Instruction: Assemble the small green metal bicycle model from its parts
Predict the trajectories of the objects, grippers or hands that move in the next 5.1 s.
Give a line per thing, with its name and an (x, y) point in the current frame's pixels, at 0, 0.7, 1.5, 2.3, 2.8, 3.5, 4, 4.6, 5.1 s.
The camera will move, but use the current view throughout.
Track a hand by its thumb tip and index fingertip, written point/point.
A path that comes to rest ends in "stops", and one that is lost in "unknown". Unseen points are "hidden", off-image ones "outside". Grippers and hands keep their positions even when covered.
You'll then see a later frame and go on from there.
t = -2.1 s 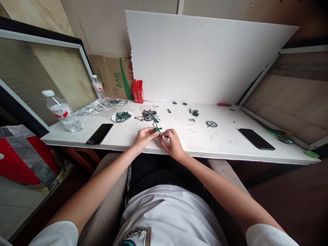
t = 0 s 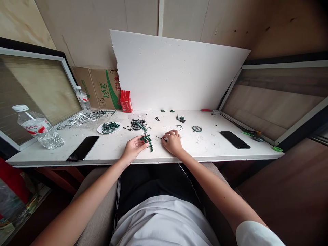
small spoked bicycle wheel: (197, 128) (197, 128) (197, 128) (197, 128) (196, 129) (201, 126) (192, 135) stops
right hand: (163, 139)/(162, 139) (163, 139)/(162, 139) (173, 132)/(171, 131) (203, 131)/(200, 130) (197, 131)/(197, 127) (205, 125)/(204, 128) (192, 138)/(192, 136) (195, 131)/(194, 131) (195, 129)/(194, 130)

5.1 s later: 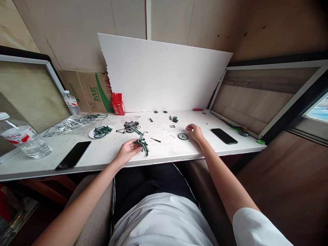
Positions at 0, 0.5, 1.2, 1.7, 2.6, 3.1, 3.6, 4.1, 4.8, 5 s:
right hand: (188, 128)/(187, 129) (184, 135)/(183, 134) (183, 137)/(182, 136) (188, 136)/(182, 135) (188, 136)/(181, 136) (187, 136)/(182, 136) (187, 135)/(182, 136) (188, 136)/(183, 137) (186, 137)/(184, 136) (185, 137)/(184, 137)

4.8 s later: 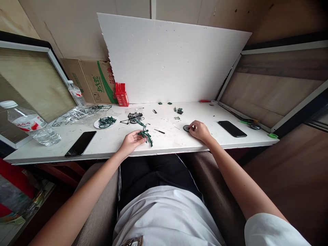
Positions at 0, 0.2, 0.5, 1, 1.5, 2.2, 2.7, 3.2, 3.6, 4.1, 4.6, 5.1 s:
small spoked bicycle wheel: (188, 128) (188, 128) (188, 128) (186, 128) (187, 128) (190, 126) (190, 127) (189, 121) (161, 135) (150, 148) stops
right hand: (191, 129)/(189, 128) (191, 129)/(189, 129) (195, 129)/(188, 129) (194, 130)/(187, 127) (185, 130)/(186, 128) (190, 126)/(189, 125) (194, 129)/(189, 127) (187, 120)/(188, 121) (160, 137)/(160, 135) (152, 151)/(148, 149) stops

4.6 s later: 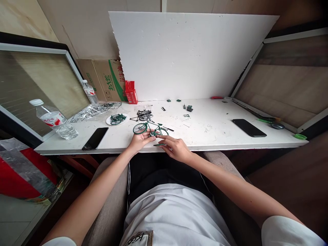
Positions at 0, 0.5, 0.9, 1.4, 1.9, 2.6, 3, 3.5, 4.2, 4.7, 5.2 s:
right hand: (163, 146)/(159, 145) (161, 147)/(158, 145) (164, 146)/(159, 144) (165, 146)/(158, 144) (163, 146)/(157, 143) (165, 144)/(161, 141) (164, 145)/(160, 142) (163, 146)/(160, 144) (163, 139)/(162, 141) stops

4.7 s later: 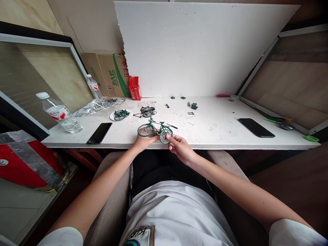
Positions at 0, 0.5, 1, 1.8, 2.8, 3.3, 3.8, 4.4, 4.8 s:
right hand: (167, 136)/(167, 139) (168, 136)/(167, 139) (166, 139)/(166, 140) (164, 140)/(164, 142) (167, 137)/(166, 140) (169, 136)/(174, 136) (171, 133)/(175, 135) (168, 136)/(172, 135) (167, 141)/(165, 136)

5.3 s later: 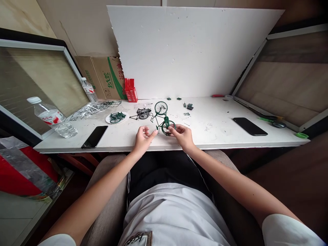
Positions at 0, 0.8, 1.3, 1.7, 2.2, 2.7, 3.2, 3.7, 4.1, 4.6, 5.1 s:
green model bicycle frame: (161, 120) (154, 118) (153, 118) (153, 119) (154, 118) (154, 119) (154, 118) (155, 119) (157, 120) stops
small spoked bicycle wheel: (168, 128) (158, 127) (157, 127) (158, 127) (158, 127) (158, 127) (158, 127) (159, 128) stops
right hand: (169, 127)/(169, 127) (161, 126)/(160, 127) (160, 126)/(159, 120) (160, 128)/(160, 120) (158, 130)/(160, 120) (158, 130)/(160, 122) (158, 129)/(160, 121) (189, 119)/(188, 120) (191, 119)/(187, 117) (189, 119)/(190, 120) (189, 122)/(191, 120)

